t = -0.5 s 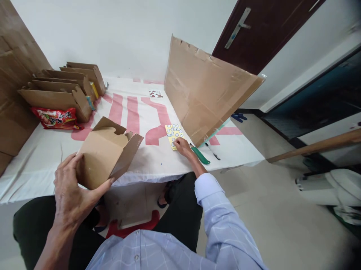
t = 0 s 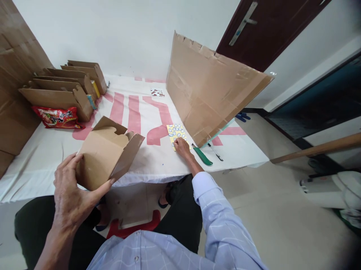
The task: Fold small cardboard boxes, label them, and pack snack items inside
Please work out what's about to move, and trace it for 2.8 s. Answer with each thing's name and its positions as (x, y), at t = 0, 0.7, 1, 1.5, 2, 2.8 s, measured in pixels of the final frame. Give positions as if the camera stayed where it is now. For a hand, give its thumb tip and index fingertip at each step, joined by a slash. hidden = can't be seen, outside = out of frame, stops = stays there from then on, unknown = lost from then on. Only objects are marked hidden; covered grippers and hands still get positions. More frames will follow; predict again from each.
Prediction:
small brown cardboard box: (107, 154) (98, 161) (90, 166) (76, 146) (68, 127) (58, 106)
left hand: (111, 176)/(84, 150) (92, 188)/(60, 160) (86, 192)/(55, 165) (63, 170)/(59, 147) unknown
right hand: (176, 143)/(174, 145) (174, 143)/(172, 144) (172, 144)/(172, 145) (112, 161)/(109, 148) (101, 155)/(96, 141) (129, 167)/(123, 167)

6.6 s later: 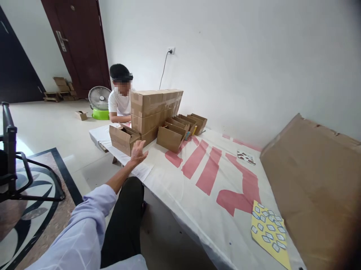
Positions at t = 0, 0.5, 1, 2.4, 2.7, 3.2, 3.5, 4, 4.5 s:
small brown cardboard box: (125, 140) (125, 141) (141, 155) (187, 189) (188, 194) (190, 197) stops
left hand: (148, 152)/(146, 141) (128, 147)/(130, 139) (150, 159)/(149, 158) (178, 173)/(180, 159) (178, 180)/(179, 168) (179, 185)/(180, 170) (180, 187)/(181, 170) (182, 186)/(184, 183) (182, 187)/(186, 188)

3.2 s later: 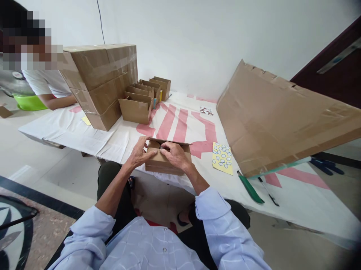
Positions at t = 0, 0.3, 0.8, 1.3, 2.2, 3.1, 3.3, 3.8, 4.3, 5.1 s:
left hand: (155, 151)/(153, 138) (156, 153)/(153, 138) (157, 152)/(159, 148) (158, 152)/(162, 152) (168, 150)/(160, 153) (163, 151)/(161, 151) (160, 152)/(161, 151) (158, 149)/(162, 151) (163, 151)/(160, 151) (163, 151)/(162, 152)
right hand: (161, 149)/(159, 149) (162, 149)/(160, 152) (166, 151)/(162, 154) (174, 151)/(170, 154) (173, 154)/(168, 152) (173, 154)/(169, 152) (175, 155)/(170, 152) (170, 154)/(165, 153) (173, 154)/(168, 152) (173, 150)/(170, 152)

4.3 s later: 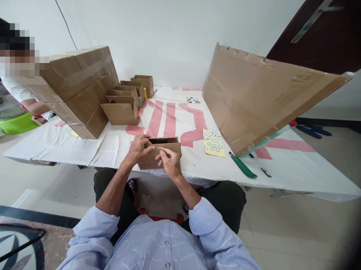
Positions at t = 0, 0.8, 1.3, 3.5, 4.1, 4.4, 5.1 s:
green and white snack pack: hidden hidden hidden (158, 157) (174, 129) (163, 134) (154, 105)
left hand: (153, 147)/(150, 148) (152, 147)/(151, 149) (138, 143)/(145, 143) (149, 160)/(147, 141) (143, 139)/(142, 134) (154, 140)/(152, 119) (150, 114)/(146, 104)
right hand: (160, 148)/(157, 147) (161, 145)/(159, 147) (169, 158)/(166, 156) (164, 157)/(162, 154) (183, 131)/(180, 128) (173, 132)/(169, 131) (164, 105)/(164, 98)

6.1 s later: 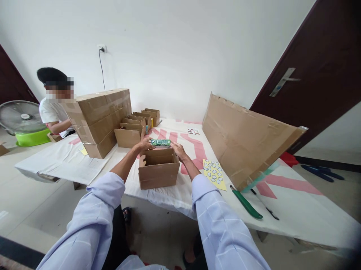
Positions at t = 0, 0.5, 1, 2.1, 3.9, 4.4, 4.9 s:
small brown cardboard box: (159, 169) (159, 169) (159, 169) (159, 170) (154, 169) (157, 177) (158, 168)
green and white snack pack: (161, 143) (164, 130) (166, 122) (130, 150) (132, 143) stops
left hand: (156, 149)/(154, 142) (158, 137)/(158, 127) (158, 131)/(155, 114) (130, 150)/(125, 146) (138, 184)/(143, 166) (141, 189)/(139, 165) (142, 183)/(142, 165)
right hand: (167, 141)/(166, 140) (176, 129)/(173, 124) (181, 125)/(179, 115) (166, 181)/(168, 166) (162, 185)/(168, 170) unknown

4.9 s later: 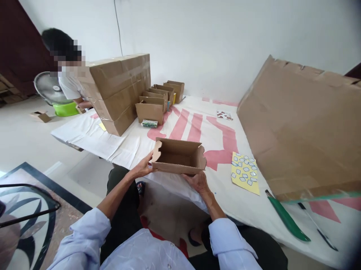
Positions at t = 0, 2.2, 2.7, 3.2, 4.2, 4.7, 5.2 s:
small brown cardboard box: (178, 157) (139, 124) stops
yellow sheet of label stickers: (245, 173) (245, 173) (245, 173) (245, 173) (221, 175) (206, 169) (194, 185)
right hand: (182, 172)/(187, 169) (239, 192)/(239, 185) (238, 188)/(234, 187) (233, 187)/(229, 187) unknown

